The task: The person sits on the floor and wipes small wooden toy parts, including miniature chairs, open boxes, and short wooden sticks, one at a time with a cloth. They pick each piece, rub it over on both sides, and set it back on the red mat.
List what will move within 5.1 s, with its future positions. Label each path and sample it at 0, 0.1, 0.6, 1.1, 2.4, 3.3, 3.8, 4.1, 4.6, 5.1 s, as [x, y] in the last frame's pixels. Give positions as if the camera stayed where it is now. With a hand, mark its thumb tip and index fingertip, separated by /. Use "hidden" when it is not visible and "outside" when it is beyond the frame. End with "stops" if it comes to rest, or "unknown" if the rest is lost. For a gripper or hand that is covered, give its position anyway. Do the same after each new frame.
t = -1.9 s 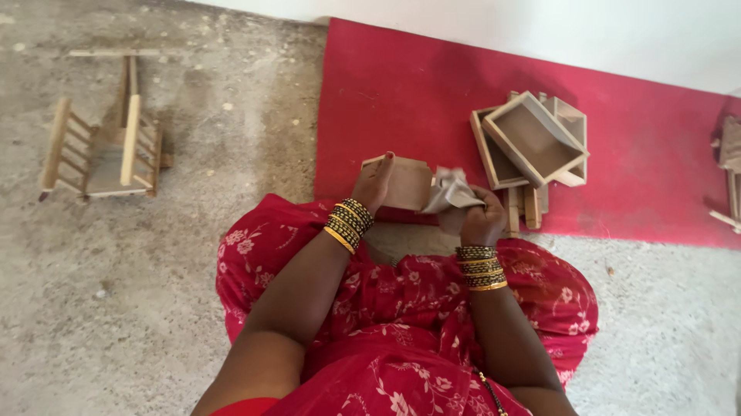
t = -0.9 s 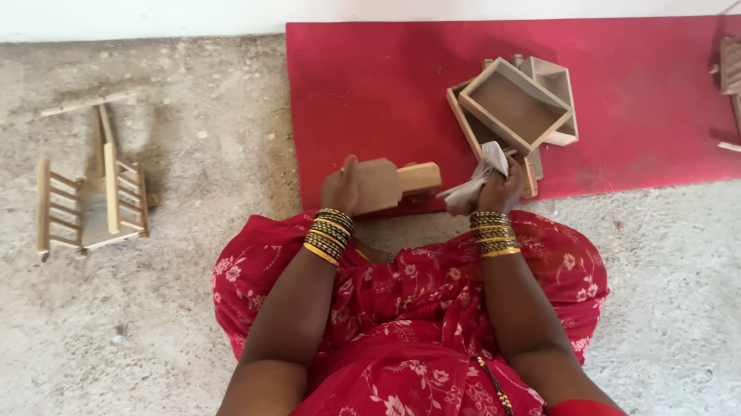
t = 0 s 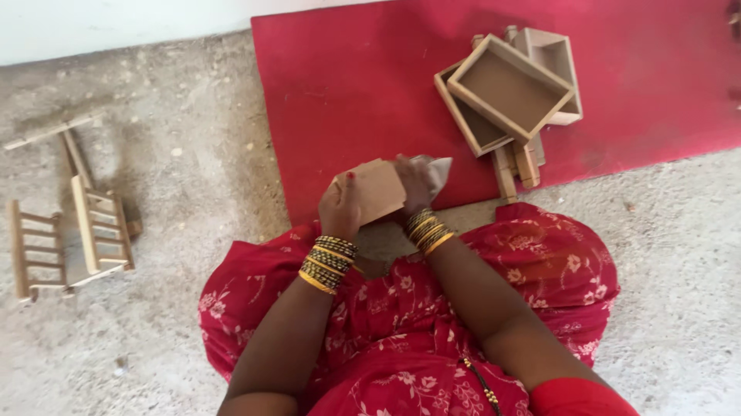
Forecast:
wooden toy truck cab: [377, 191] [376, 191] [385, 185] [382, 185] [385, 190] [381, 190] [388, 185] [376, 187] [363, 195] [364, 153]
grey-white wiping cloth: [433, 173] [440, 171] [475, 151] [418, 150] [435, 152] [403, 155] [438, 155] [469, 195] [450, 174] [396, 185]
left hand: [348, 176]/[358, 192] [351, 177]/[359, 195] [354, 166]/[361, 188] [366, 166]/[374, 184] [372, 172]/[376, 193] [369, 174]/[375, 194] [364, 169]/[368, 186] [343, 170]/[331, 187] [339, 234]/[321, 168] [339, 176]/[319, 125]
right hand: [382, 174]/[387, 158] [394, 165]/[400, 154] [507, 128]/[485, 137] [416, 156]/[414, 147] [408, 155]/[409, 157] [408, 152]/[406, 156] [433, 149]/[438, 166] [469, 167]/[470, 191] [453, 164]/[454, 178] [403, 212]/[405, 196]

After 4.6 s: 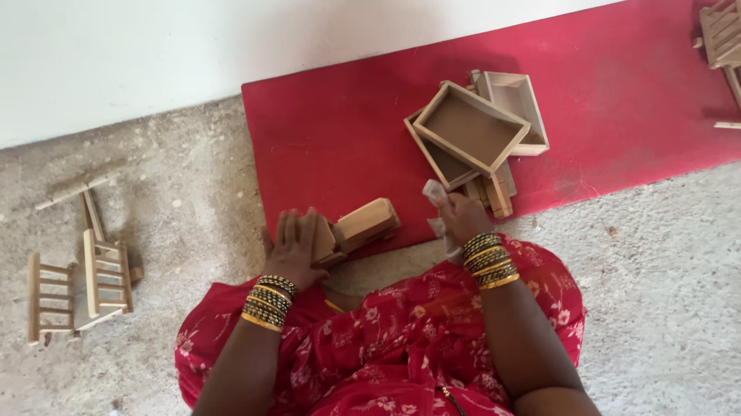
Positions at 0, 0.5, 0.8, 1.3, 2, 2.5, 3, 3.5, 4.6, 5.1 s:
wooden toy truck cab: [345, 233] [342, 194] [359, 125] [424, 71] [421, 80] stops
grey-white wiping cloth: [439, 208] [389, 221] [376, 232] [371, 235] [407, 217] [436, 211] [434, 214] [421, 217] [413, 221] [427, 216]
wooden toy cart with railings: [80, 289] [80, 289] [80, 289] [80, 289] [80, 289] [93, 282] [104, 282] [106, 279] [160, 195] [331, 186]
left hand: [332, 272]/[312, 209] [328, 216]/[308, 170] [348, 152]/[330, 101] [407, 110]/[405, 59] [264, 189]/[224, 175] [142, 244]/[101, 283] [140, 265]/[122, 283] [137, 245]/[145, 258] [202, 189]/[204, 186] [365, 204]/[365, 195]
right hand: [440, 198]/[444, 212] [397, 247]/[399, 232] [380, 243]/[387, 240] [375, 241]/[380, 246] [407, 222]/[409, 219] [434, 214]/[441, 214] [429, 220]/[437, 217] [416, 223]/[424, 218] [407, 227]/[416, 221] [423, 224]/[429, 217]

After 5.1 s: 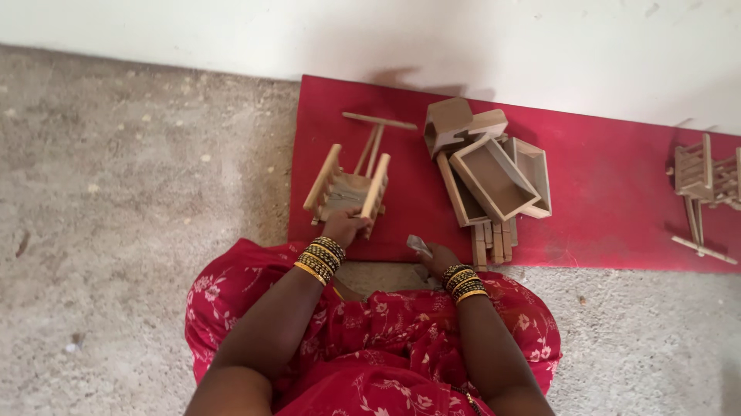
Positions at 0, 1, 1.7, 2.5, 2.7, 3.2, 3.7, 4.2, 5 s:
grey-white wiping cloth: [419, 246] [383, 205] [347, 200] [378, 217] [388, 239] [387, 201] [366, 280] [373, 274] [392, 261]
wooden toy cart with railings: [348, 191] [384, 208] [388, 215] [380, 220] [378, 220] [372, 224] [370, 218] [357, 209] [295, 148]
left hand: [371, 217]/[371, 209] [353, 214]/[348, 209] [358, 236]/[353, 230] [354, 238]/[353, 237] [353, 238]/[351, 237] [349, 237]/[345, 233] [341, 230]/[325, 212] [334, 203]/[320, 204] [262, 172]/[272, 181]
right hand: [414, 251]/[420, 247] [356, 221]/[359, 199] [355, 216]/[350, 204] [385, 217]/[378, 207] [393, 242]/[389, 228] [400, 200]/[388, 181] [378, 289]/[360, 278] [385, 276]/[373, 268] [399, 264]/[387, 257]

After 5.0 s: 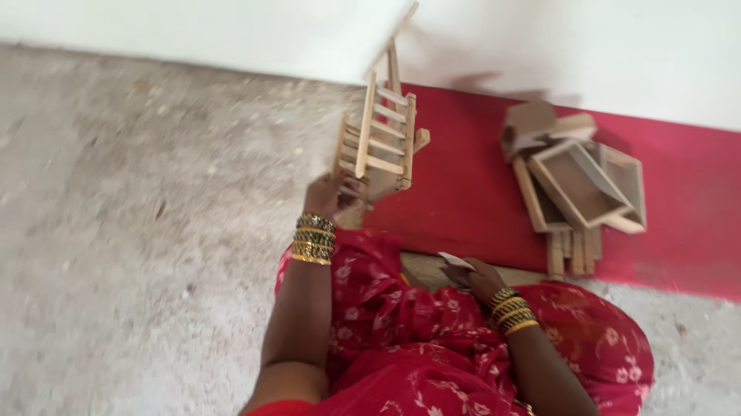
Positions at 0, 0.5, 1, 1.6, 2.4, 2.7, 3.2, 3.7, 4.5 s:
grey-white wiping cloth: [456, 267] [469, 275] [451, 286] [448, 241] [442, 269] [428, 252] [444, 242] [486, 222] [443, 218]
wooden toy cart with railings: [376, 144] [263, 172] [239, 169] stops
shallow open wooden box: [580, 184] [580, 184] [580, 184] [580, 184] [573, 188] [576, 187] [449, 194] [448, 202] [459, 202]
left hand: [342, 169]/[350, 177] [248, 172]/[240, 177] [207, 181]/[197, 170] [279, 158]/[274, 145] [501, 189]/[505, 184] [509, 210]/[504, 202] [394, 203]/[392, 219] [427, 200]/[426, 235] [423, 205]/[433, 244]
right hand: [463, 270]/[451, 263] [477, 282]/[468, 274] [453, 287]/[452, 278] [436, 265]/[452, 235] [390, 260]/[421, 238] [395, 269]/[422, 241] [433, 263]/[443, 236] [475, 233]/[477, 218] [440, 225]/[436, 214]

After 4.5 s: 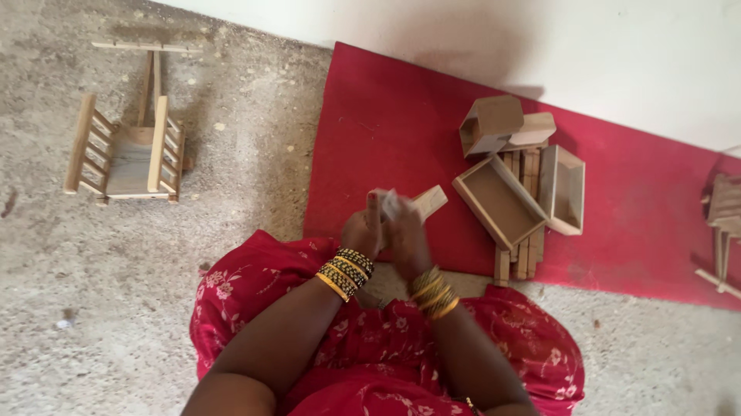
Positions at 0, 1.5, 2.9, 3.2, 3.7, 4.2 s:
grey-white wiping cloth: [391, 207] [458, 207] [432, 210] [390, 219] [399, 212] [398, 217]
shallow open wooden box: [417, 210] [415, 201] [381, 212] [410, 220] [408, 209] [397, 187]
left hand: [371, 193]/[380, 233] [357, 185]/[384, 200] [319, 177]/[350, 191] [332, 185]/[372, 207] [329, 189]/[362, 200] [329, 179]/[350, 177]
right hand: [389, 216]/[384, 201] [449, 210]/[440, 206] [440, 222]/[440, 216] [356, 261]/[357, 245] [382, 242]/[383, 219] [386, 252]/[389, 224]

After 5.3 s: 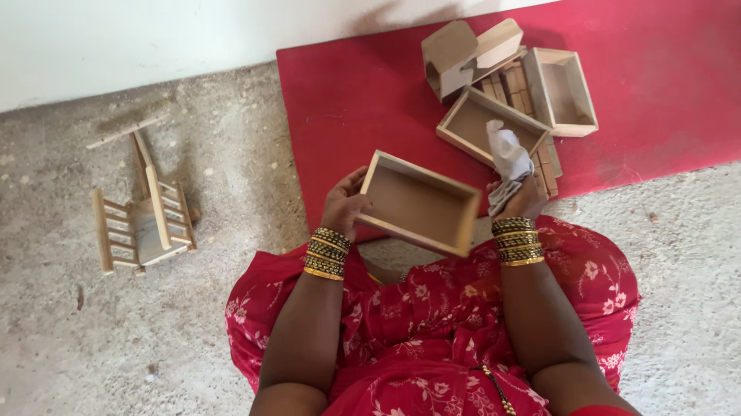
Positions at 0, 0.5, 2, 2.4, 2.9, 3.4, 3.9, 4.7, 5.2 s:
grey-white wiping cloth: [507, 165] [399, 188] [425, 178] [432, 205] [435, 180] [475, 168] [472, 181] [452, 180] [413, 195]
shallow open wooden box: [419, 203] [411, 201] [417, 194] [417, 193] [419, 195] [415, 181] [255, 146] [224, 187] [210, 197]
left hand: [368, 202]/[368, 169] [389, 195]/[378, 172] [401, 184]/[392, 165] [403, 183]/[395, 165] [413, 180]/[401, 160] [402, 160]/[376, 152] [250, 159]/[243, 166] [253, 189]/[231, 196] [234, 192]/[201, 201]
right hand: [527, 169]/[516, 160] [391, 207]/[387, 195] [412, 195]/[413, 186] [421, 219]/[419, 207] [421, 200]/[424, 183] [468, 187]/[470, 178] [462, 193]/[467, 182] [456, 203]/[454, 198] [418, 207]/[428, 197]

